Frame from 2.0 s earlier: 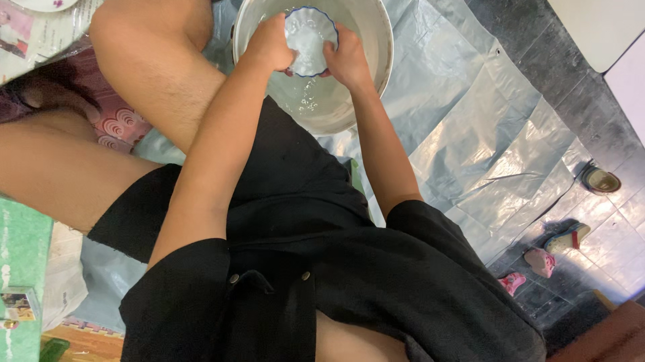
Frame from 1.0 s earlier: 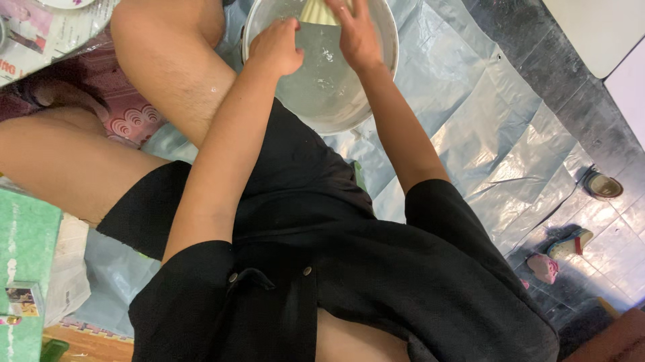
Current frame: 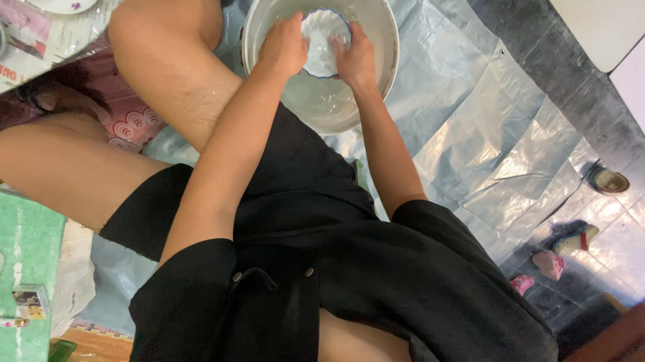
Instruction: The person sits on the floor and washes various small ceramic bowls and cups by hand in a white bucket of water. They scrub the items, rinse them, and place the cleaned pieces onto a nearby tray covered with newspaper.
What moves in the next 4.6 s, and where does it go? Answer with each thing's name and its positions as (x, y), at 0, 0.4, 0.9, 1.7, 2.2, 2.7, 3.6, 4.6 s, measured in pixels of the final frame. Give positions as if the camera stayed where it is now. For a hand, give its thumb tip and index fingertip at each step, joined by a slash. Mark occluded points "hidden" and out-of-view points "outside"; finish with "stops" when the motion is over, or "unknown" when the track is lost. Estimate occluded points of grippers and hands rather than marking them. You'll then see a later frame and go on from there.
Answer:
fluted cream bowl with blue scalloped rim: (324, 43) (327, 44) (336, 34) (316, 46) (315, 52) (318, 54) (338, 18) (320, 41)
left hand: (307, 39)/(300, 13) (303, 53)/(302, 37) (308, 43)/(313, 14) (293, 59)/(291, 44) (294, 50)/(281, 28) (295, 56)/(293, 51) (297, 53)/(298, 32) (296, 47)/(293, 29)
right hand: (337, 43)/(345, 30) (342, 52)/(340, 39) (358, 31)/(361, 14) (338, 42)/(336, 15) (322, 58)/(321, 40) (331, 47)/(335, 47) (362, 26)/(354, 0) (324, 42)/(328, 36)

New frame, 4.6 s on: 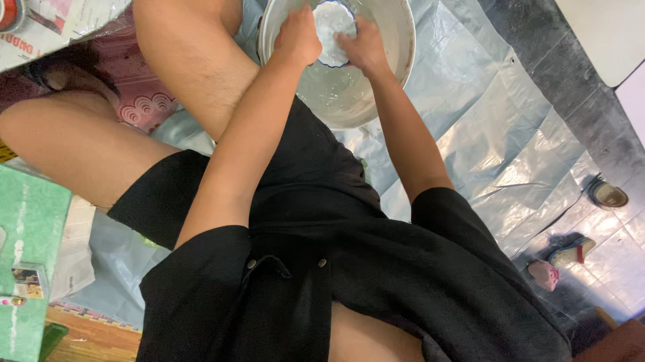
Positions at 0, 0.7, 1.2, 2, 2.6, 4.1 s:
fluted cream bowl with blue scalloped rim: (334, 34) (344, 30) (364, 11) (334, 39) (336, 37) (351, 46)
left hand: (309, 39)/(307, 21) (326, 17)/(318, 16) (320, 44)/(320, 7) (316, 38)/(311, 24) (318, 21)/(315, 12) (320, 36)/outside
right hand: (338, 35)/(342, 29) (359, 39)/(366, 10) (391, 25)/outside (346, 46)/(344, 29) (349, 21)/(351, 18) (374, 57)/(369, 20)

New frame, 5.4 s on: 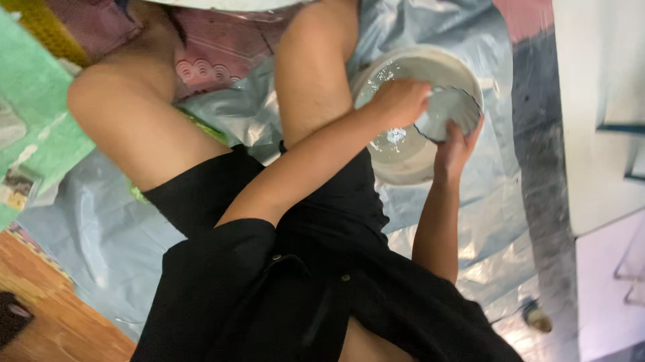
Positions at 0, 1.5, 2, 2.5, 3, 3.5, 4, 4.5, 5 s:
pale blue bowl with floral pattern: hidden outside outside outside outside outside (278, 45) (429, 127) (430, 116)
left hand: (426, 102)/(421, 95) outside outside outside (99, 3)/outside (79, 11)/outside (278, 108)/outside (459, 85)/(468, 62) (428, 110)/(436, 101)
right hand: (453, 124)/(473, 103) (81, 56)/(42, 12) (82, 52)/outside (85, 48)/outside (95, 64)/(57, 14) (117, 66)/(89, 32) (291, 52)/(294, 15) (443, 124)/(451, 108) (439, 126)/(438, 105)

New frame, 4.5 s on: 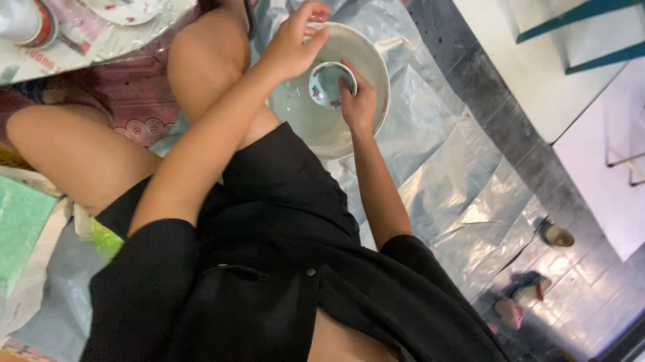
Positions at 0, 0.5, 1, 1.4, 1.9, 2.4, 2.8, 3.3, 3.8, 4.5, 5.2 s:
pale blue bowl with floral pattern: (332, 85) (345, 81) (330, 102) (341, 90) (346, 79) (355, 80) (381, 74) (356, 62) (334, 93) (346, 81) (347, 87)
left hand: (328, 33)/(327, 10) (327, 71)/(331, 61) (327, 78)/(327, 66) (327, 84)/(325, 61) (334, 81)/(332, 68) (336, 82)/(342, 62) (330, 86)/(340, 67) (330, 88)/(334, 74) (326, 83)/(328, 72) (342, 68)/(329, 77) (335, 83)/(326, 87)
right hand: (342, 78)/(343, 61) (358, 88)/(347, 68) (338, 99)/(335, 89) (351, 86)/(354, 74) (353, 88)/(361, 69) (368, 84)/(375, 64) (388, 89)/(395, 74) (369, 79)/(369, 53) (343, 98)/(340, 83) (356, 79)/(357, 72) (358, 93)/(358, 77)

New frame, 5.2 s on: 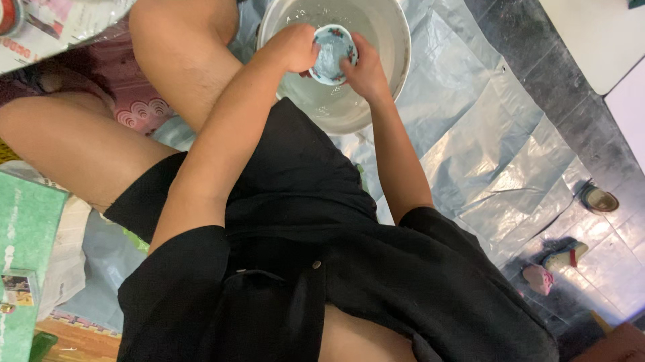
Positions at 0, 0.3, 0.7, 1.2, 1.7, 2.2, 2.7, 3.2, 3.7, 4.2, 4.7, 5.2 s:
pale blue bowl with floral pattern: (332, 54) (334, 53) (339, 54) (339, 49) (357, 35) (334, 27) (331, 46) (328, 47) (338, 44) (359, 18) (333, 28) (335, 50)
left hand: (317, 51)/(308, 57) (324, 45)/(314, 42) (322, 58)/(319, 49) (320, 47)/(324, 32) (303, 65)/(314, 42) (310, 63)/(313, 46) (310, 51)/(303, 21) (316, 35)/(311, 28) (322, 37)/(323, 15) (311, 62)/(319, 39) (313, 66)/(318, 53) (314, 53)/(309, 28)
right hand: (344, 60)/(343, 41) (344, 53)/(347, 42) (344, 66)/(353, 30) (352, 55)/(348, 42) (370, 42)/(372, 10) (351, 42)/(346, 8) (341, 56)/(336, 42) (338, 45)/(344, 26) (352, 51)/(352, 18) (382, 37)/(370, 14) (356, 41)/(339, 13) (347, 57)/(342, 33)

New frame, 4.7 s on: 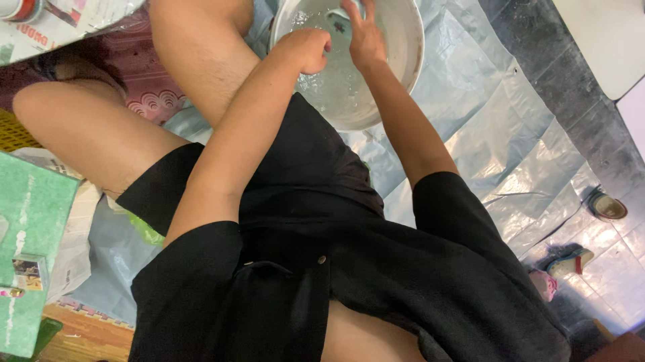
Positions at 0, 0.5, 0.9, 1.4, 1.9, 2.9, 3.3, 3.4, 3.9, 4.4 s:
pale blue bowl with floral pattern: (340, 22) (341, 45) (343, 40) (343, 43) (358, 22) (339, 51) (336, 39) (334, 37) (337, 40) (361, 22)
left hand: (320, 60)/(325, 47) (320, 47)/(316, 21) (329, 33)/(322, 20) (331, 32)/(325, 20) (319, 49)/(325, 16) (316, 51)/(318, 35) (314, 43)/(316, 15) (319, 34)/(318, 18) (322, 30)/(324, 23) (314, 52)/(324, 20)
right hand: (363, 35)/(347, 7) (353, 52)/(349, 28) (354, 33)/(352, 25) (352, 42)/(355, 22) (377, 39)/(375, 7) (350, 56)/(342, 34) (346, 46)/(342, 17) (345, 39)/(342, 22) (347, 42)/(349, 21) (379, 29)/outside

